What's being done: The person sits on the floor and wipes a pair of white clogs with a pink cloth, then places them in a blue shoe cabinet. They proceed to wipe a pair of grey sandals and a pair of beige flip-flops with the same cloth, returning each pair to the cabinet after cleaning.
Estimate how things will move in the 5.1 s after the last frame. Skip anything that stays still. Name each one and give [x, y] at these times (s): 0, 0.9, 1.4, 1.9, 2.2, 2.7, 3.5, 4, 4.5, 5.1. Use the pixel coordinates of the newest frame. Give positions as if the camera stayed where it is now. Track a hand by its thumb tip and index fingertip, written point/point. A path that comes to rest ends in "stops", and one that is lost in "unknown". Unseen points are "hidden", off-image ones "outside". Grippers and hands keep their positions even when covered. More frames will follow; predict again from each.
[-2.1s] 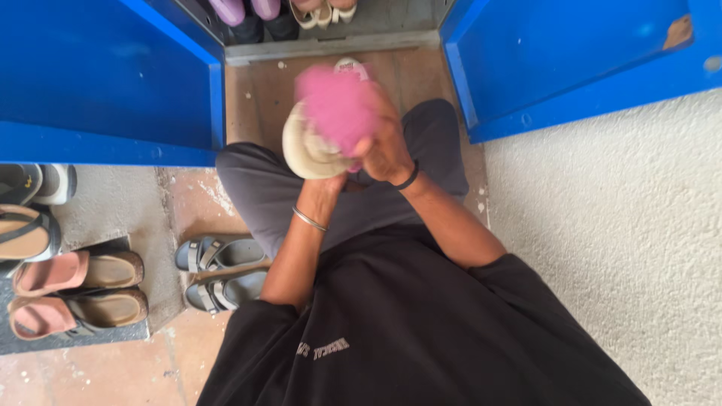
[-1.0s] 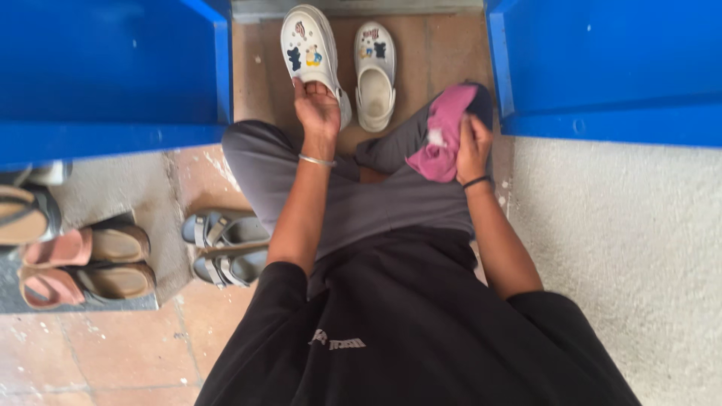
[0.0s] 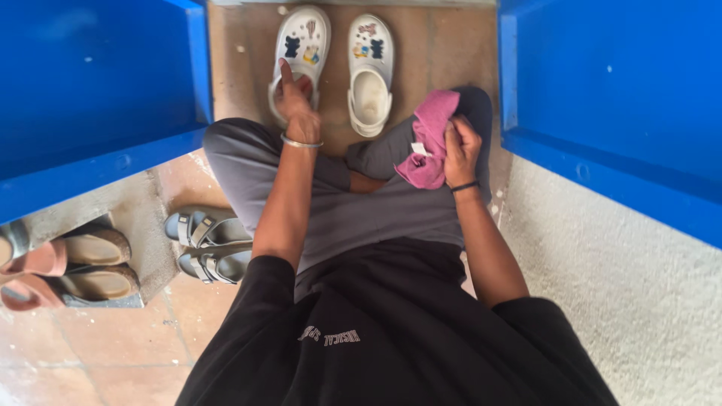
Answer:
pink cloth: [428, 140] [429, 140] [435, 145] [365, 99] [357, 117] [348, 143] [406, 59] [349, 128] [500, 43] [460, 71]
white clog with charms: [300, 59] [298, 39] stops
white clog with charms: [370, 74] [370, 74] [371, 69] [358, 171] [346, 203] [365, 167] [372, 137] [364, 167] [389, 189] [388, 163]
left hand: [280, 62]/[293, 68] [382, 144]/[369, 110] [353, 48]/[375, 55] [322, 132]/[375, 97] [289, 152]/[368, 113] [294, 134]/[395, 107] [316, 111]/[420, 70] [283, 127]/[393, 98] [272, 133]/[404, 136] [301, 112]/[420, 94]
right hand: [448, 124]/[443, 123] [450, 124]/[445, 124] [449, 126]/[450, 116] [375, 119]/[384, 83] [370, 132]/[378, 104] [351, 164]/[367, 142] [404, 107]/[409, 104] [359, 151]/[368, 143] [457, 80]/[490, 54] [421, 102]/[427, 82]

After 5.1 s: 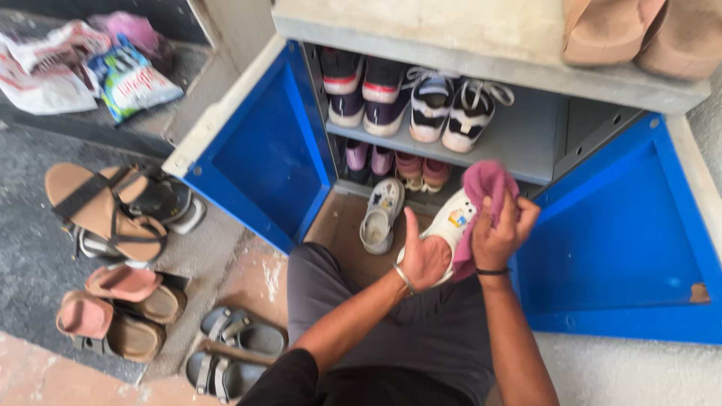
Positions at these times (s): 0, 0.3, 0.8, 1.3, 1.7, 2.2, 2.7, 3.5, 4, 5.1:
pink cloth: [487, 192] [479, 179] [460, 208] [475, 235] [485, 205] [455, 280] [422, 305] [474, 226] [440, 207] [446, 182]
white clog with charms: [448, 229] [441, 223] [416, 232] [438, 217] [446, 221] [429, 213] [426, 223] [433, 244] [401, 245] [410, 234]
left hand: [402, 208]/[465, 214] [403, 212]/[461, 216] [421, 242]/[447, 237] [372, 221]/[443, 214] [384, 216]/[453, 213] [372, 214]/[428, 196] [416, 240]/[418, 225] [371, 239]/[438, 240] [436, 254]/[437, 243] [443, 251]/[444, 238]
right hand: [468, 205]/[473, 192] [479, 198]/[486, 187] [425, 229]/[429, 220] [469, 243]/[480, 238] [486, 232]/[495, 217] [480, 270]/[462, 253] [451, 259]/[443, 248] [452, 237]/[480, 214] [422, 231]/[422, 221] [448, 207]/[439, 201]

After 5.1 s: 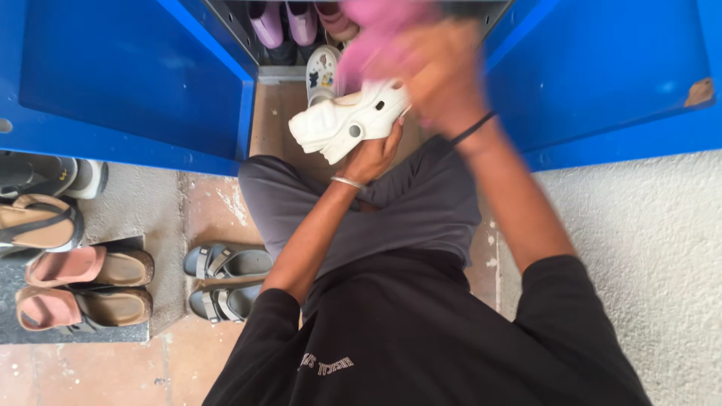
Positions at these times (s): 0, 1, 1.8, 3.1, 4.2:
pink cloth: [378, 34] [337, 144] [375, 111] [434, 60] [401, 132]
white clog with charms: [355, 116] [349, 187] [346, 168] [379, 121] [341, 72]
left hand: [398, 126]/[396, 108] [330, 134]/[361, 118] [325, 139]/[359, 129] [336, 119]/[390, 101] [307, 92]/[327, 62]
right hand: [389, 71]/[375, 65] [378, 150]/[371, 136] [391, 123]/[382, 106] [433, 100]/[449, 70] [413, 111]/[386, 97]

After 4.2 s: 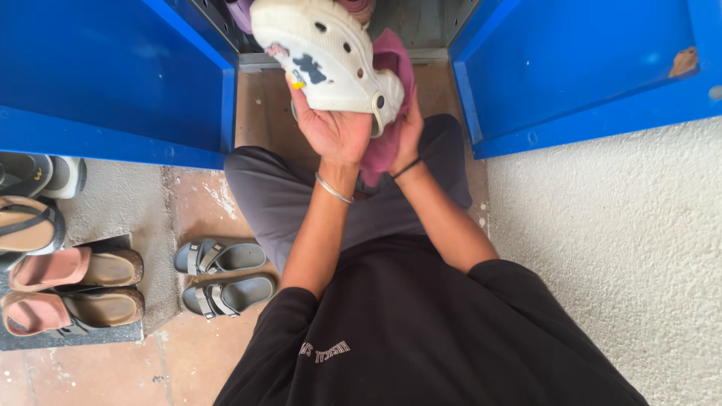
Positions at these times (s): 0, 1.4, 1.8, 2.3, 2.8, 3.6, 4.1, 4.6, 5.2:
pink cloth: [390, 118] [377, 192] [384, 192] [395, 183] [390, 204] [396, 105] [403, 125] [379, 151] [368, 202]
white clog with charms: [325, 59] [353, 82] [350, 78] [391, 78] [369, 90] [352, 96] [342, 102] [316, 83] [347, 128]
left hand: [291, 81]/[310, 48] [314, 88]/[359, 68] [297, 94]/[345, 71] [385, 166]/[361, 103] [327, 72]/[310, 34] [331, 107]/[352, 98] [322, 109]/[343, 101] [305, 95]/[311, 82] [348, 151]/[365, 101]
right hand: [401, 97]/[374, 83] [379, 167]/[373, 122] [391, 165]/[364, 143] [407, 134]/[383, 127] [404, 146]/[364, 137] [371, 175]/[369, 139] [372, 192]/[358, 146] [364, 173]/[361, 143] [388, 147]/[355, 167]

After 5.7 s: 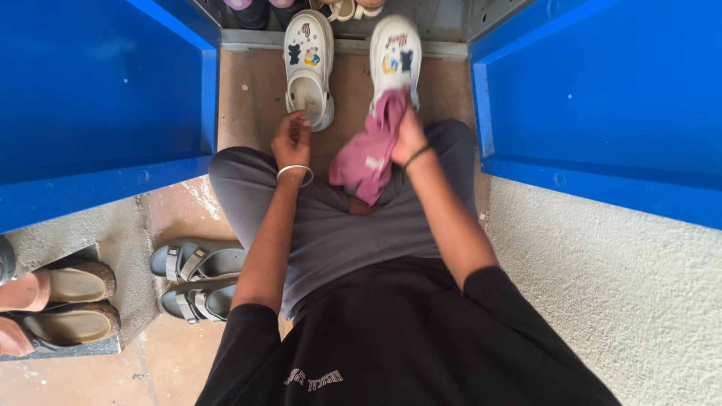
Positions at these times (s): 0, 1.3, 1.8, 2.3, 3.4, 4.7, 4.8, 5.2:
pink cloth: [370, 152] [356, 216] [377, 220] [467, 165] [429, 205] [395, 249] [415, 236] [400, 183]
white clog with charms: [308, 69] [341, 136] [348, 128] [330, 112] [371, 135] [400, 171] [414, 187] [342, 138]
white clog with charms: [395, 62] [415, 126] stops
left hand: [309, 123]/[302, 114] [350, 140]/[314, 101] [288, 126]/[343, 98] [288, 105]/[332, 82] [331, 135]/[374, 115] [351, 187]/[374, 129] [373, 205]/[380, 123] [287, 128]/[340, 95]
right hand: [406, 90]/[385, 96] [359, 189]/[367, 143] [380, 192]/[387, 143] [489, 193]/[485, 158] [409, 252]/[394, 213] [400, 253]/[385, 237] [392, 238]/[380, 224] [382, 204]/[374, 189]

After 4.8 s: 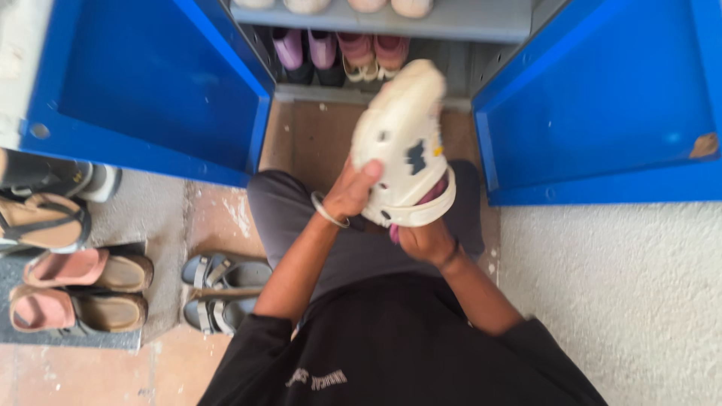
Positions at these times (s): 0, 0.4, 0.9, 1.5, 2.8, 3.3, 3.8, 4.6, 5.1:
pink cloth: [412, 214] [400, 171] [388, 166] [386, 176] [461, 138] [411, 150] [401, 176] [375, 209] [382, 226]
white clog with charms: [403, 144] [354, 123] [326, 122] [335, 122] [324, 135] [339, 126] [364, 125] [344, 118] [370, 141]
left hand: [374, 166]/[384, 119] [315, 115]/[355, 100] [269, 102]/[317, 83] [287, 109]/[342, 94] [258, 112]/[316, 89] [300, 132]/[340, 109] [322, 129]/[362, 114] [307, 125]/[344, 110] [335, 135]/[359, 124]
right hand: [393, 217]/[382, 202] [385, 188]/[379, 176] [406, 196]/[409, 189] [370, 203]/[359, 178] [453, 167]/[452, 154] [367, 183]/[353, 169] [418, 176]/[416, 169] [347, 196]/[349, 169] [374, 185]/[377, 167]

